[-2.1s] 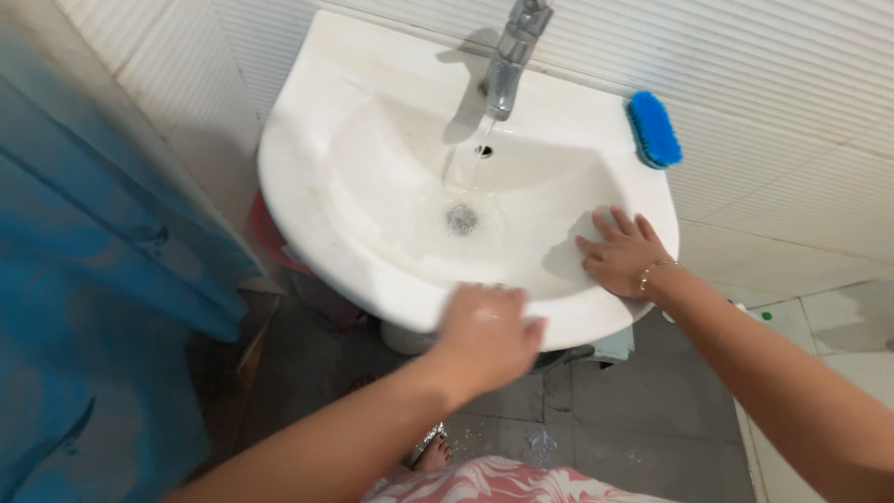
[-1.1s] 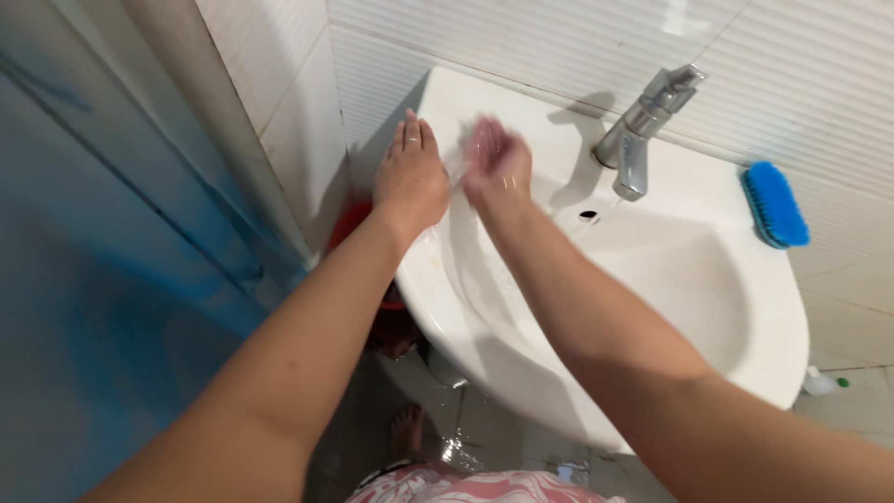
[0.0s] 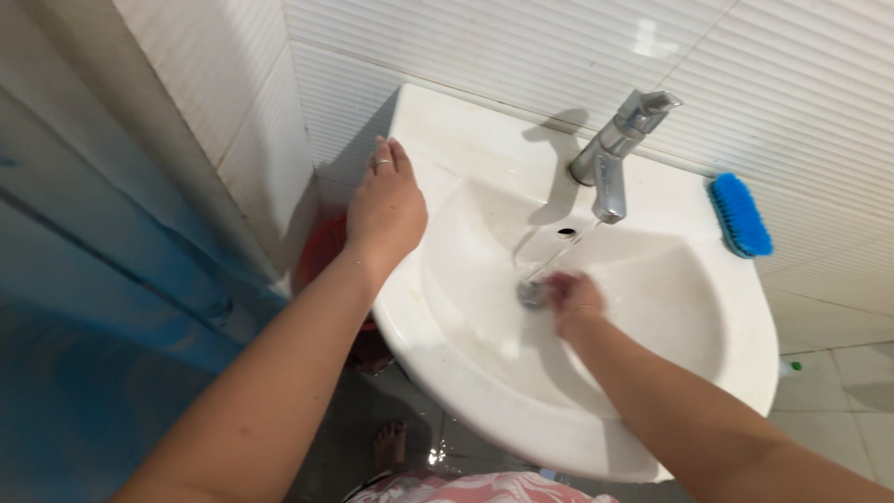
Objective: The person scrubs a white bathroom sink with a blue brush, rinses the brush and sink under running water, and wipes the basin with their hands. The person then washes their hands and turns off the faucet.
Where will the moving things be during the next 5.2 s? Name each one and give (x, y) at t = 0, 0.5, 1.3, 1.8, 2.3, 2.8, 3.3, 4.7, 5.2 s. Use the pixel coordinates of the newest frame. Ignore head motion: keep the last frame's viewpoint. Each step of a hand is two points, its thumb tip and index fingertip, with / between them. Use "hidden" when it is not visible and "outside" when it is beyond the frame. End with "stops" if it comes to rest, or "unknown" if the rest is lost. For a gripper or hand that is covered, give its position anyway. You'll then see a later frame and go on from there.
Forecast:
chrome faucet handle: (647, 109) (647, 109) (647, 109) (647, 109) (647, 109) (647, 109) (647, 109) hidden (658, 127)
left hand: (408, 188)/(388, 141) (410, 181)/(389, 139) (408, 181)/(398, 139) (473, 153)/(447, 113) (533, 160)/(540, 156) (594, 174)/(625, 185) (526, 264)/(530, 266) outside/(698, 21) (624, 104)/(623, 99)
right hand: (570, 271)/(560, 269) (492, 168)/(482, 150) (415, 170)/(405, 132) (573, 285)/(563, 293) (521, 231)/(506, 231) (759, 22)/(713, 53) (603, 281)/(586, 277) outside/(733, 7) (646, 165)/(638, 149)

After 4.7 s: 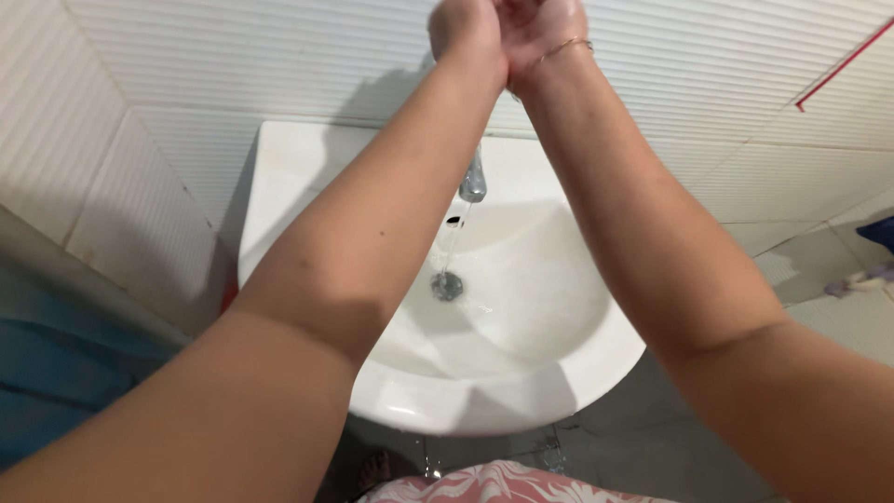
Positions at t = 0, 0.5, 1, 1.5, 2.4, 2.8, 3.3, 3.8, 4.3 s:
left hand: outside (456, 85)/(464, 80) (444, 185)/(470, 191) (413, 238)/(426, 250) (422, 240)/(445, 242) (488, 214)/(516, 218) (438, 78)/(454, 73) (476, 73)/(485, 115) (455, 161)/(481, 188)
right hand: outside (491, 133)/(490, 121) (462, 173)/(513, 126) (465, 82)/(469, 66) (479, 257)/(455, 239) (543, 233)/(528, 221) (526, 27)/(497, 39) (469, 177)/(462, 160) (485, 264)/(476, 270)

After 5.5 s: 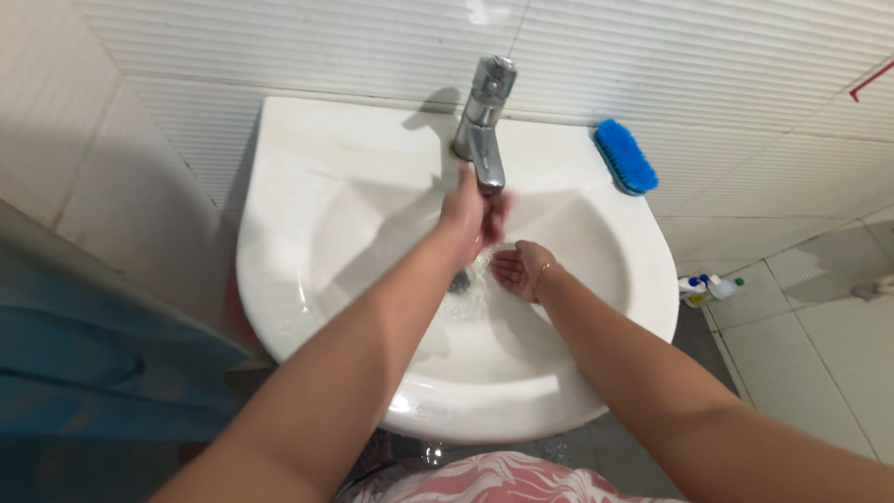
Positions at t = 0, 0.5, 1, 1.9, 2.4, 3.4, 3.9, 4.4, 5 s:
left hand: (462, 172)/(499, 203) (417, 243)/(439, 243) (491, 211)/(526, 214) (552, 32)/outside (492, 93)/(474, 73) (427, 245)/(439, 255) (492, 169)/(484, 179) (425, 238)/(434, 247) (450, 188)/(468, 183)
right hand: (516, 244)/(494, 253) (467, 256)/(448, 244) (554, 235)/(540, 223) (513, 86)/(506, 60) (528, 200)/(512, 203) (455, 25)/(406, 56) (576, 64)/(558, 79) (503, 245)/(484, 248) (523, 207)/(503, 182)

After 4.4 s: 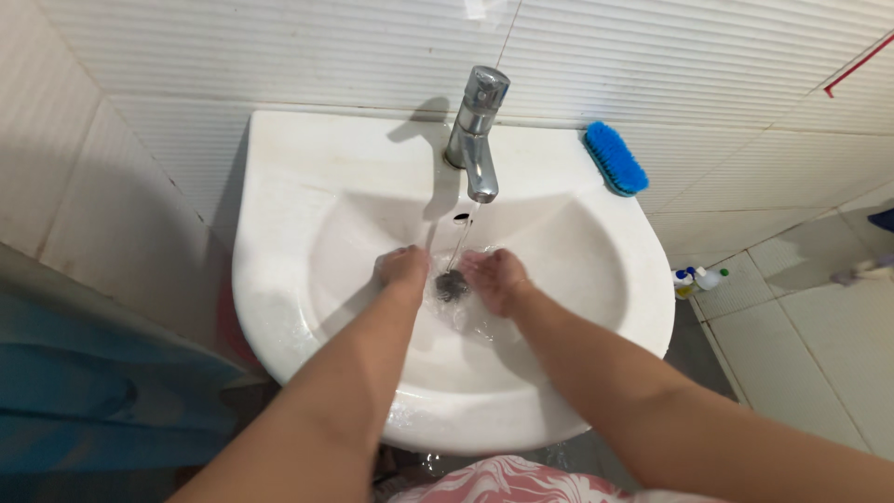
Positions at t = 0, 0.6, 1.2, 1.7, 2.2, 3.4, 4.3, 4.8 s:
left hand: (418, 250)/(426, 259) (440, 200)/(458, 194) (440, 175)/(419, 144) (399, 164)/(365, 121) (338, 163)/(326, 144) (265, 128)/(275, 122) (243, 128)/(255, 118) (234, 131)/(265, 124)
right hand: (495, 253)/(477, 257) (514, 215)/(493, 192) (511, 159)/(527, 136) (529, 176)/(548, 150) (493, 243)/(481, 252) (348, 150)/(385, 126) (386, 273)/(371, 251) (433, 263)/(410, 261)

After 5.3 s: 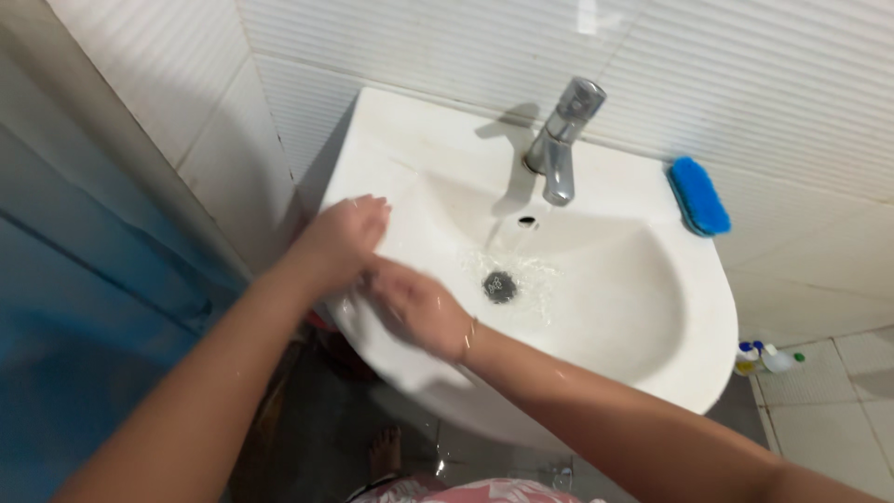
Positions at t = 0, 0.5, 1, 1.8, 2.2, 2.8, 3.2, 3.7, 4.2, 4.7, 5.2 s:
left hand: (385, 217)/(387, 206) (534, 415)/(506, 409) (465, 347)/(431, 329) (446, 343)/(422, 335) (453, 342)/(440, 326) (447, 341)/(436, 330) (451, 343)/(438, 333) (456, 338)/(447, 329) (504, 241)/(515, 244) (677, 304)/(669, 308) (499, 258)/(501, 248)
right hand: (375, 282)/(356, 263) (610, 356)/(600, 331) (481, 256)/(473, 264) (593, 335)/(600, 336) (492, 266)/(484, 268) (579, 235)/(578, 228) (485, 260)/(473, 252) (639, 233)/(637, 227) (698, 264)/(716, 259) (713, 272)/(723, 262) (712, 270)/(719, 259)

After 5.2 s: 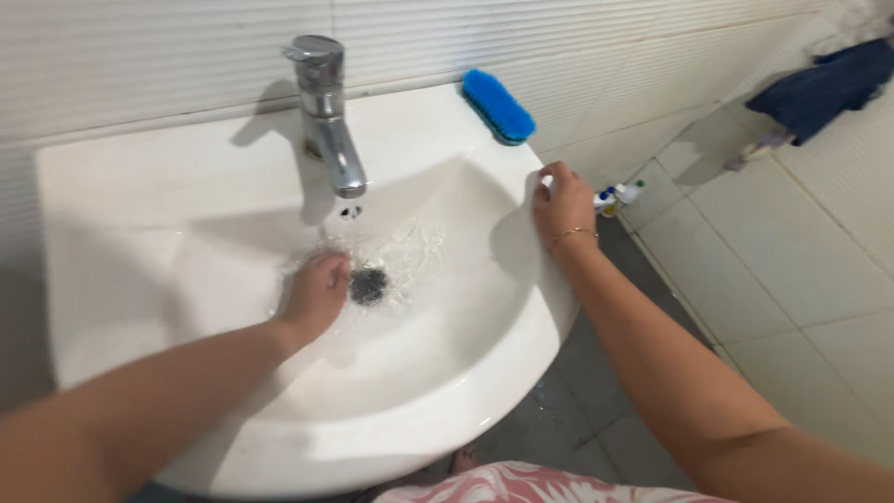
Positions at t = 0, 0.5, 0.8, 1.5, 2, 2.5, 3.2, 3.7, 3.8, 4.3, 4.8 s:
left hand: (343, 273)/(343, 259) (479, 237)/(496, 242) (529, 302)/(522, 283) (432, 275)/(419, 241) (550, 206)/(551, 185) (584, 245)/(581, 190) (234, 381)/(211, 321) (15, 323)/(85, 310) (26, 324)/(94, 317) (69, 321)/(120, 331) (69, 320)/(103, 357)
right hand: (540, 184)/(540, 171) (536, 187)/(540, 174) (496, 221)/(515, 164) (527, 192)/(522, 162) (580, 211)/(560, 216) (585, 201)/(569, 203) (415, 314)/(402, 312) (353, 267)/(339, 280) (307, 286)/(292, 298) (254, 398)/(265, 410) (417, 260)/(430, 259)

